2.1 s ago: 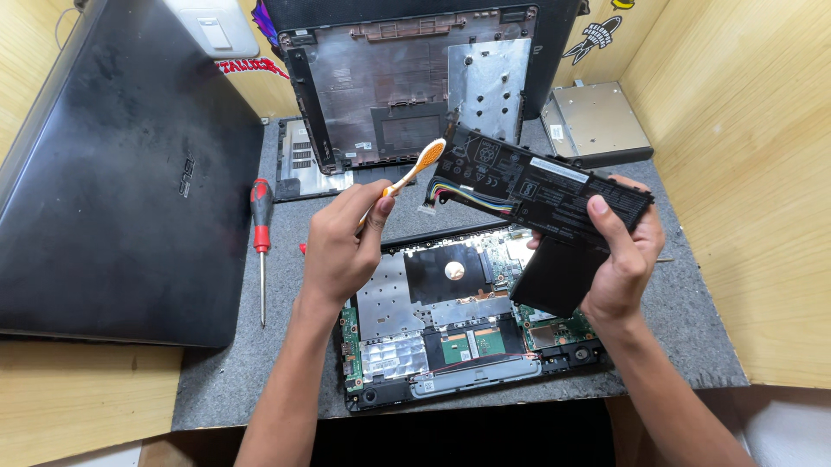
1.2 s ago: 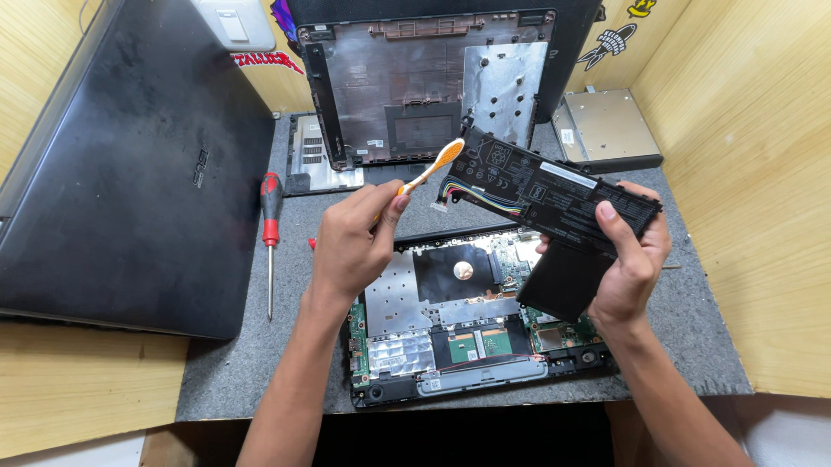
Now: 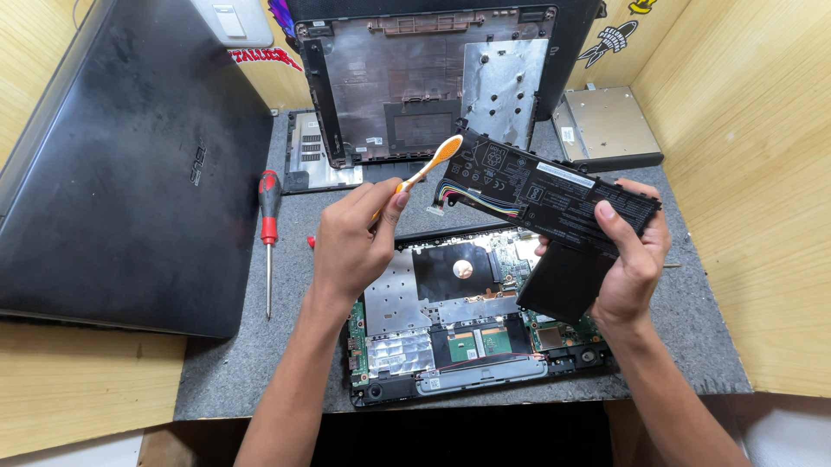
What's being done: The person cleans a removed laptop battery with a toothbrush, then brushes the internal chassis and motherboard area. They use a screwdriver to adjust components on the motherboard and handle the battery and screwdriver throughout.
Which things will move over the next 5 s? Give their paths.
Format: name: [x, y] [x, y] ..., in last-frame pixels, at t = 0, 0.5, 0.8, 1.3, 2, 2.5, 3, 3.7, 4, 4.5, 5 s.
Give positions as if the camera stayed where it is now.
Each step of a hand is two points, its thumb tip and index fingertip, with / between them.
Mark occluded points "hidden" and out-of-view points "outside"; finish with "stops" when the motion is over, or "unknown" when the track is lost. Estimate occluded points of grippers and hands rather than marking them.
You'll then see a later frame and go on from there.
orange and white toothbrush: [409, 183] [409, 180] [413, 183] [412, 182] [418, 184] [416, 184] [386, 170] [374, 188] [396, 180] [490, 237] [450, 203]
black L-shaped laptop battery: [561, 211] [554, 215] [559, 209] [558, 210] [556, 211] [556, 210] [542, 216] [523, 233] [548, 213] [573, 199] [581, 193]
left hand: [400, 200]/[411, 194] [403, 199]/[412, 193] [407, 202]/[415, 198] [405, 200]/[412, 196] [411, 206]/[421, 205] [408, 205]/[416, 205] [391, 194]/[410, 206] [394, 204]/[409, 241] [391, 197]/[405, 218] [480, 259]/[479, 257] [449, 225]/[448, 232]
right hand: [596, 210]/[602, 189] [588, 214]/[593, 195] [600, 209]/[605, 190] [601, 211]/[606, 193] [594, 215]/[599, 195] [598, 210]/[603, 194] [578, 214]/[571, 196] [549, 229]/[543, 205] [587, 213]/[585, 194] [617, 203]/[615, 187] [627, 199]/[625, 187]

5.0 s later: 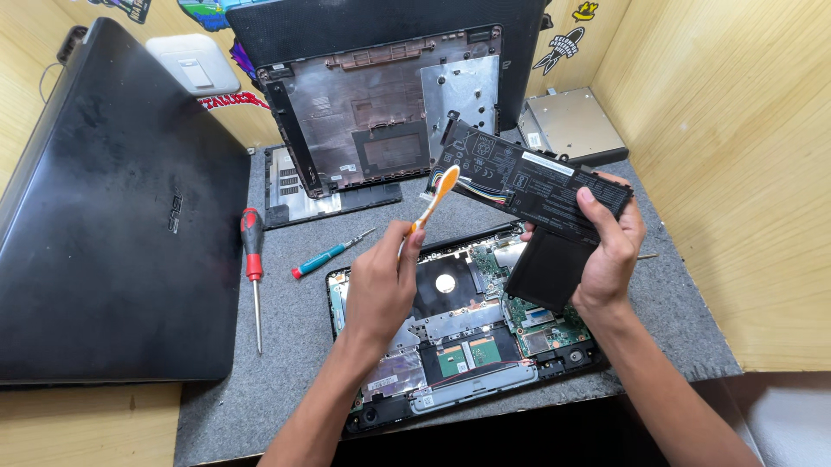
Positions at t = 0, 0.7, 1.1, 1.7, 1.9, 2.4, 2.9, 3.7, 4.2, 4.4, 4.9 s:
orange and white toothbrush: [421, 222] [417, 223] [342, 224] [353, 230] [353, 231] [354, 232] [353, 231] stops
black L-shaped laptop battery: [541, 198] [539, 199] [514, 220] [495, 239] [494, 240] [493, 240] [492, 241] [494, 251] stops
left hand: [421, 244]/[422, 250] [420, 244]/[418, 253] [393, 233]/[371, 250] [414, 266]/[390, 264] [408, 261]/[388, 263] [422, 258]/[392, 258] [421, 255]/[389, 258] [415, 256]/[383, 252] [409, 253]/[384, 251] [412, 256]/[385, 249] [417, 258]/[384, 250]
right hand: [584, 200]/[582, 188] [580, 200]/[582, 188] [548, 215]/[544, 200] [522, 229]/[515, 211] [522, 231]/[517, 213] [524, 232]/[520, 213] [525, 237]/[525, 216] [535, 261]/[547, 243] stops

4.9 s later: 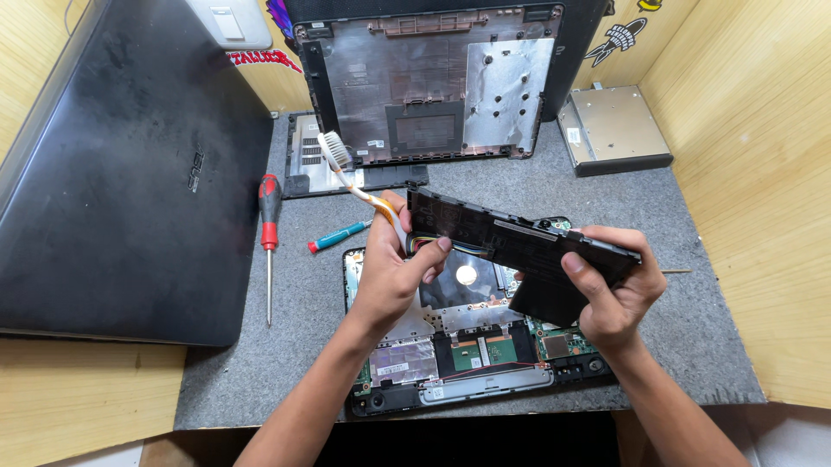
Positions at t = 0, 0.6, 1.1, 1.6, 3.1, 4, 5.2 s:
orange and white toothbrush: [379, 202] [378, 201] [377, 204] [378, 203] [501, 304] [488, 281] [464, 218]
black L-shaped laptop battery: [530, 250] [537, 232] [534, 231] [531, 235] [551, 225] [540, 235] [579, 203]
left hand: [448, 245]/[413, 232] [444, 250]/[414, 238] [449, 247]/[419, 236] [441, 245]/[416, 238] [493, 295]/[495, 286] [471, 277]/[506, 235] [468, 243]/[452, 257]
right hand: [572, 259]/[589, 242] [582, 234]/[586, 216] [582, 235]/[588, 215] [574, 240]/[582, 217] [585, 228]/[588, 211] [595, 243]/[602, 222] [627, 211]/[627, 198]

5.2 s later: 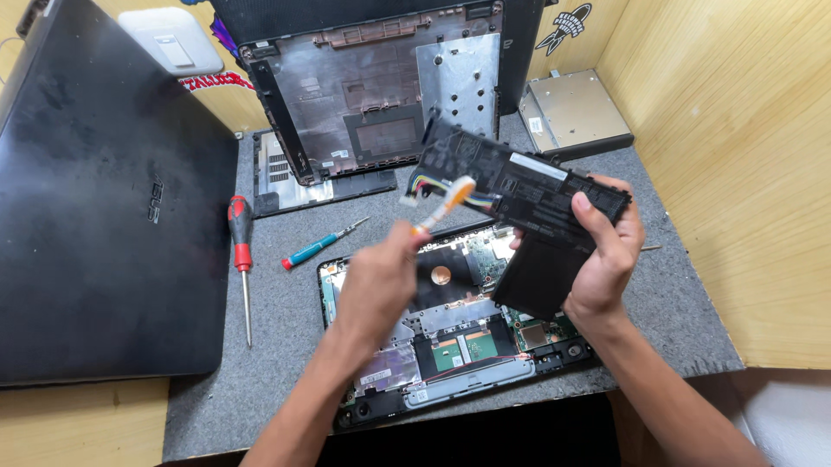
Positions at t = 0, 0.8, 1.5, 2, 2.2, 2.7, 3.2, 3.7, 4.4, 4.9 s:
orange and white toothbrush: [427, 224] [355, 218] [350, 220] [351, 234] [355, 234] [370, 243] [351, 228] [350, 231] [347, 223] [359, 222]
black L-shaped laptop battery: [531, 198] [518, 209] [501, 221] stops
left hand: [432, 249]/[421, 264] [370, 232]/[394, 234] [389, 233]/[391, 237] [395, 248]/[387, 251] [396, 245]/[392, 247] [395, 245]/[399, 240] [374, 237]/[384, 244] [384, 239]/[384, 234] [387, 238]/[383, 239] [387, 243]/[384, 242]
right hand: [577, 202]/[577, 190] [562, 207]/[558, 196] [545, 217]/[536, 208] [542, 218]/[539, 205] [544, 217]/[540, 203] [532, 226]/[531, 206] [533, 224]/[532, 205] [543, 219]/[539, 203] stops

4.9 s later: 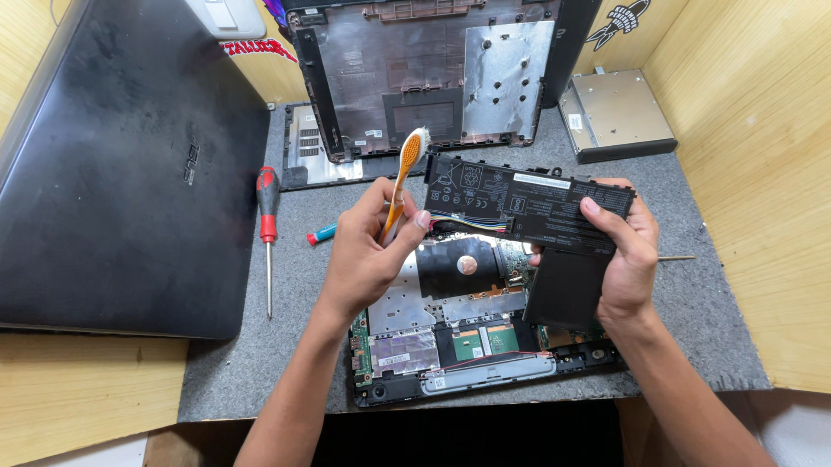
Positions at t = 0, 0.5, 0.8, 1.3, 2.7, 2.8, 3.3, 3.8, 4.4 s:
orange and white toothbrush: [396, 200] [398, 195] [400, 192] [396, 189] [405, 192] [402, 189] [383, 191] [363, 209] [344, 263]
black L-shaped laptop battery: [540, 213] [551, 207] [550, 209] [541, 212] [547, 207] [542, 210] [529, 232] [521, 231] [513, 230]
left hand: [423, 224]/[419, 223] [383, 197]/[403, 224] [395, 193]/[372, 233] [387, 186]/[378, 240] [397, 192]/[387, 248] [393, 188]/[387, 243] [420, 208]/[417, 218] [397, 220]/[408, 224] [393, 241]/[407, 227]
right hand: [588, 210]/[583, 200] [597, 204]/[593, 194] [595, 205]/[592, 194] [582, 206]/[577, 196] [593, 206]/[592, 193] [588, 208]/[585, 197] [561, 222]/[553, 206] [573, 241]/[583, 218] [553, 269]/[538, 257]

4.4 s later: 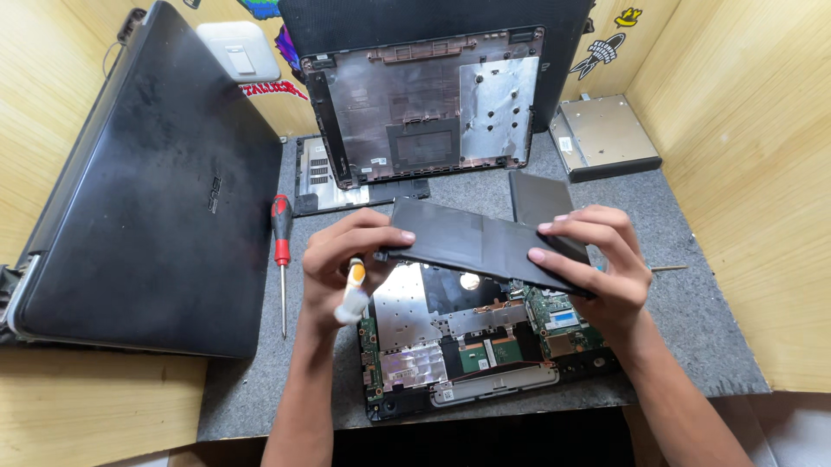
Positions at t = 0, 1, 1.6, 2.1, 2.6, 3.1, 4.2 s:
orange and white toothbrush: [356, 276] [323, 249] [351, 235] [355, 253] [295, 211] [316, 218] [335, 227]
black L-shaped laptop battery: [506, 243] [521, 235] [535, 237] [538, 242] [596, 191] [713, 211] [744, 273]
left hand: [399, 256]/[411, 243] [398, 233]/[395, 229] [430, 244]/[420, 211] [433, 248]/[425, 210] [339, 196]/[355, 198] [359, 203]/[369, 213] [391, 220]/[397, 232]
right hand: [544, 277]/[531, 267] [591, 221]/[633, 211] [560, 241]/[580, 192] [564, 245]/[590, 203] [628, 191]/[646, 170] [724, 234]/[764, 242] [745, 292]/[758, 326]

